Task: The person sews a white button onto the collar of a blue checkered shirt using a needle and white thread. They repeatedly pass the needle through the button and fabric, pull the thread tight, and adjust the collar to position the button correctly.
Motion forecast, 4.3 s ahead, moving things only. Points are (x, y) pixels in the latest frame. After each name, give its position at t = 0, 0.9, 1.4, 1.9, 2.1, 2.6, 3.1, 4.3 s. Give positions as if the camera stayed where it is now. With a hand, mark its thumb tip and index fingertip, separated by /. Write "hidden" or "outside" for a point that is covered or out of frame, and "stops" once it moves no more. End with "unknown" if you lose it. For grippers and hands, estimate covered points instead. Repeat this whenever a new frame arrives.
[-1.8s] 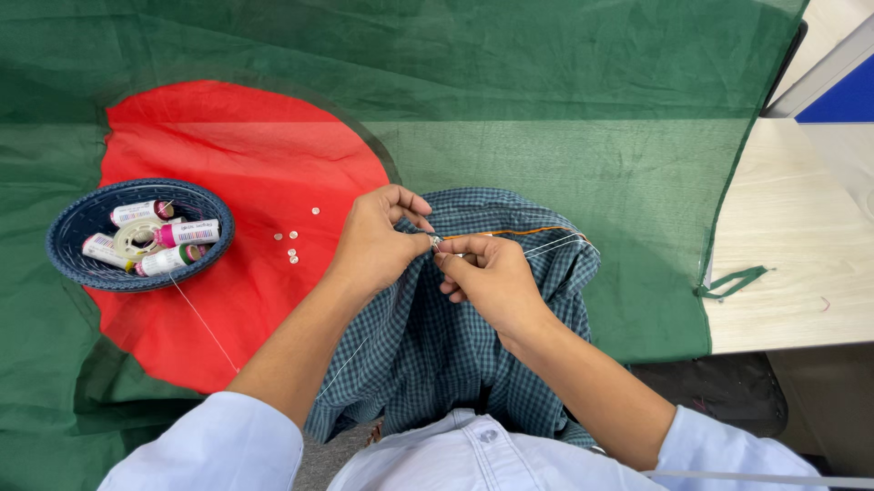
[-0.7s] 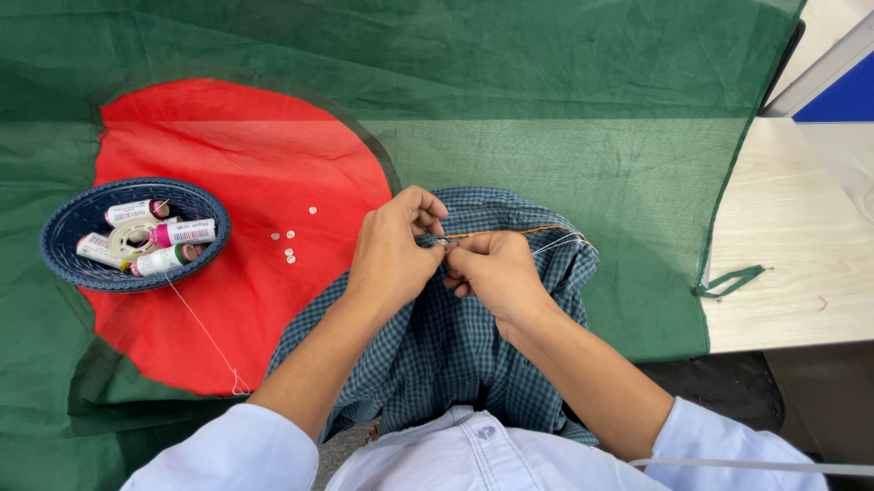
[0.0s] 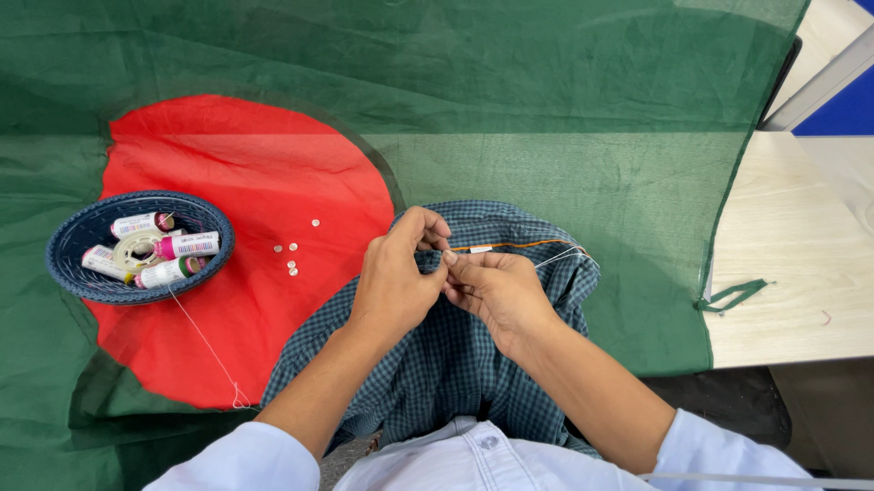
blue checkered shirt: (442, 338) (450, 338) (448, 343) (448, 343) (447, 342) (454, 346) (461, 335) (461, 335)
needle with white thread: (447, 258) (457, 259) (461, 258) (460, 262) (479, 250) (616, 215) (764, 217) (525, 231)
small white button: hidden (453, 269) (454, 273) (452, 275) (456, 282) (435, 270) (430, 261) (441, 260)
left hand: (446, 256)/(439, 236) (448, 265)/(439, 239) (448, 272)/(443, 240) (447, 272)/(442, 245) (452, 281)/(445, 252) (429, 270)/(426, 243) (425, 261)/(420, 236) (434, 259)/(429, 234)
right hand: (453, 256)/(452, 269) (460, 253)/(452, 263) (461, 249)/(461, 266) (461, 262)/(456, 264) (479, 241)/(471, 256) (622, 210)/(611, 211) (787, 201)/(776, 207) (534, 224)/(530, 220)

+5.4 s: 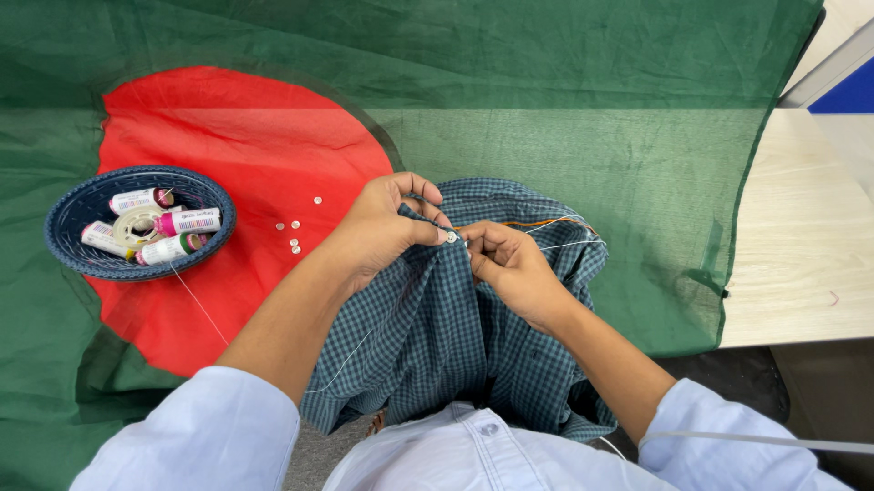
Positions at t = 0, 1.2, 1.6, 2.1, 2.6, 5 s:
needle with white thread: (464, 240) (463, 241) (462, 240) (462, 237) (464, 231) outside
small white button: (451, 237) (453, 244) (453, 243) (454, 240) (452, 235) (434, 251)
left hand: (442, 234)/(441, 202) (444, 241)/(442, 206) (444, 240)/(442, 204) (446, 238)/(441, 201) (446, 234)/(438, 203) (426, 254)/(425, 234)
right hand: (462, 256)/(450, 244) (468, 259)/(455, 246) (469, 253)/(456, 246) (470, 254)/(462, 238) (486, 236)/(487, 221) outside

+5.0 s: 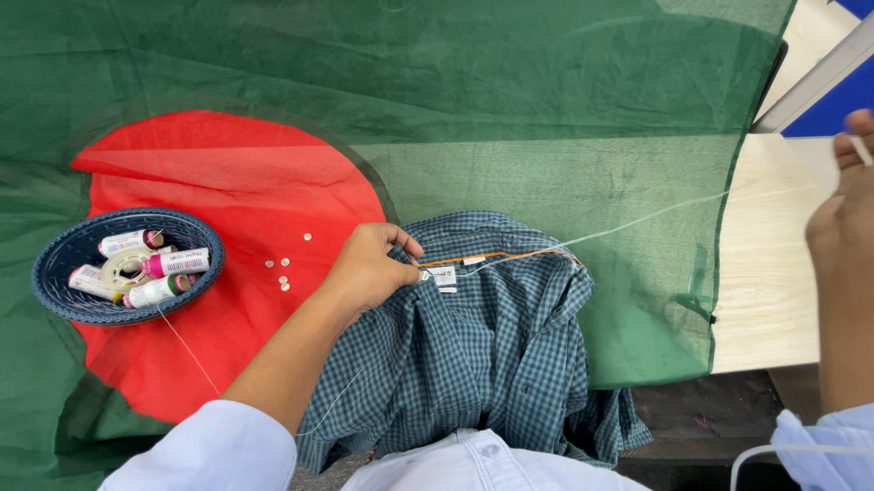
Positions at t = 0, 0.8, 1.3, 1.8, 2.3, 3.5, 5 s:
blue checkered shirt: (453, 346) (443, 341) (444, 341) (438, 340) (437, 338) (439, 336) (444, 346)
needle with white thread: (856, 136) (463, 264) (449, 272) (452, 271) (451, 272) (455, 261) (489, 253)
small white button: (425, 276) (434, 267) (443, 268) (447, 267) hidden hidden (459, 292)
left hand: (417, 278)/(415, 259) (430, 268)/(428, 244) (436, 267)/(433, 242) (441, 270)/(440, 249) (441, 271)/(449, 259) (435, 279)/(436, 270) (452, 293)/(450, 273)
right hand: outside/(873, 123) (465, 276)/(459, 269) (454, 282)/(447, 277) (458, 280)/(444, 277) (457, 270)/(450, 280) (463, 259)/(450, 265) (494, 242)/(489, 249)

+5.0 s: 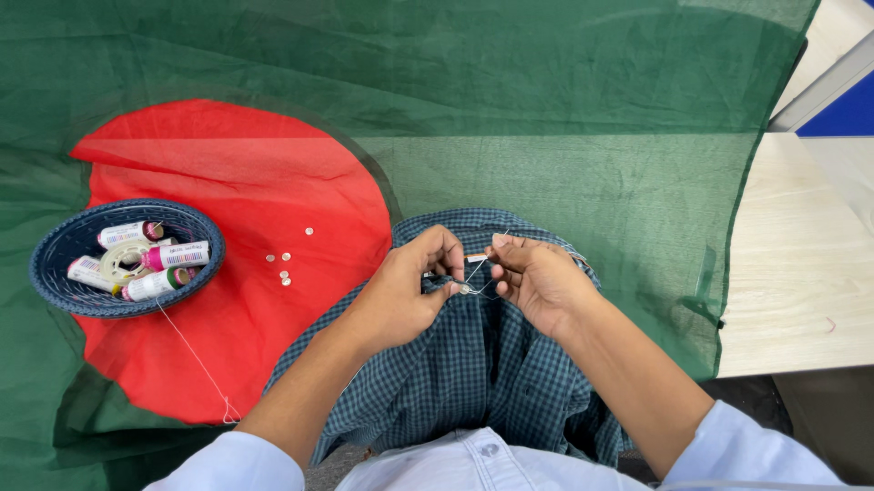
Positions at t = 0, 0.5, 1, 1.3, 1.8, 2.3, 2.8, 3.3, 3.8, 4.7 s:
blue checkered shirt: (447, 344) (458, 339) (460, 338) (458, 339) (459, 334) (464, 334) (464, 333) (463, 333) (459, 333) (449, 332)
needle with white thread: (493, 250) (619, 214) (624, 184) (486, 249) (497, 254) (614, 202) (598, 199) (580, 203) (473, 278) (470, 277)
left hand: (456, 290)/(454, 270) (449, 280)/(454, 252) (452, 279)/(461, 248) (457, 278)/(467, 246) (452, 277)/(464, 245) (457, 277)/(467, 248) (463, 287)/(471, 254) (461, 287)/(466, 265) (461, 286)/(463, 266) (452, 284)/(437, 264)
right hand: (499, 239)/(493, 246) (617, 211)/(600, 212) (625, 180)/(623, 181) (497, 243)/(495, 246) (510, 252)/(512, 251) (616, 198)/(620, 200) (604, 194)/(612, 195) (584, 197)/(594, 200) (474, 272)/(480, 276) (479, 274)/(478, 278)

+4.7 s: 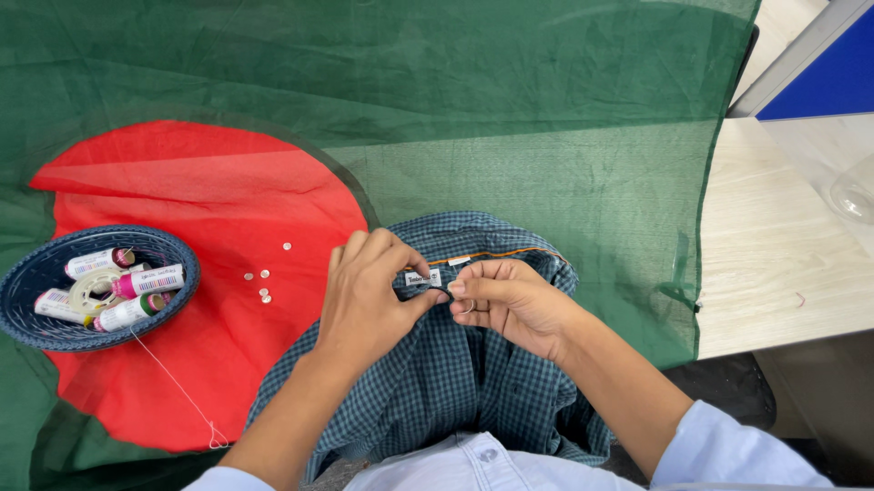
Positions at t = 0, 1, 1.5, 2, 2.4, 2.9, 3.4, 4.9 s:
blue checkered shirt: (433, 345) (434, 344) (434, 342) (427, 343) (420, 332) stops
needle with white thread: (452, 288) (430, 292) (437, 284) (484, 261) (454, 277) (431, 296) (428, 295) (434, 287)
left hand: (434, 297)/(417, 278) (418, 293)/(422, 312) (416, 299)/(423, 310) (415, 289)/(423, 304) (413, 284)/(422, 298) (417, 284)/(430, 297) stops
right hand: (460, 284)/(460, 288) (437, 293)/(439, 287) (444, 276)/(445, 274) (487, 261)/(487, 258) (459, 277)/(461, 271) (440, 304)/(433, 300) (434, 301)/(429, 300) (437, 292)/(435, 296)

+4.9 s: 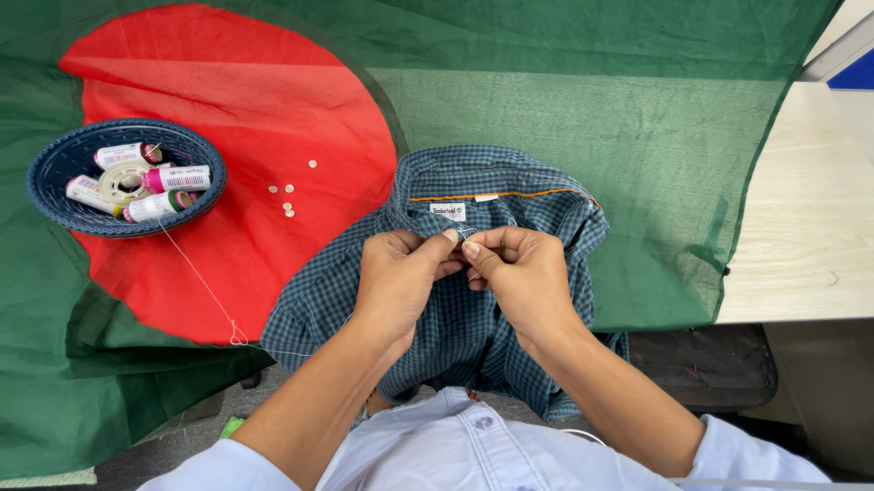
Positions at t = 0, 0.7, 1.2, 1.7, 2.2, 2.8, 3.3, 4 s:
needle with white thread: (463, 239) (458, 238) (457, 235) (468, 233) (480, 215) (478, 210) (471, 232) (505, 238)
right hand: (466, 244)/(462, 248) (461, 245)/(457, 249) (462, 237)/(462, 249) (472, 236)/(468, 238) (479, 216)/(481, 222) (479, 213)/(482, 222) (474, 230)/(476, 238) (508, 231)/(503, 239)

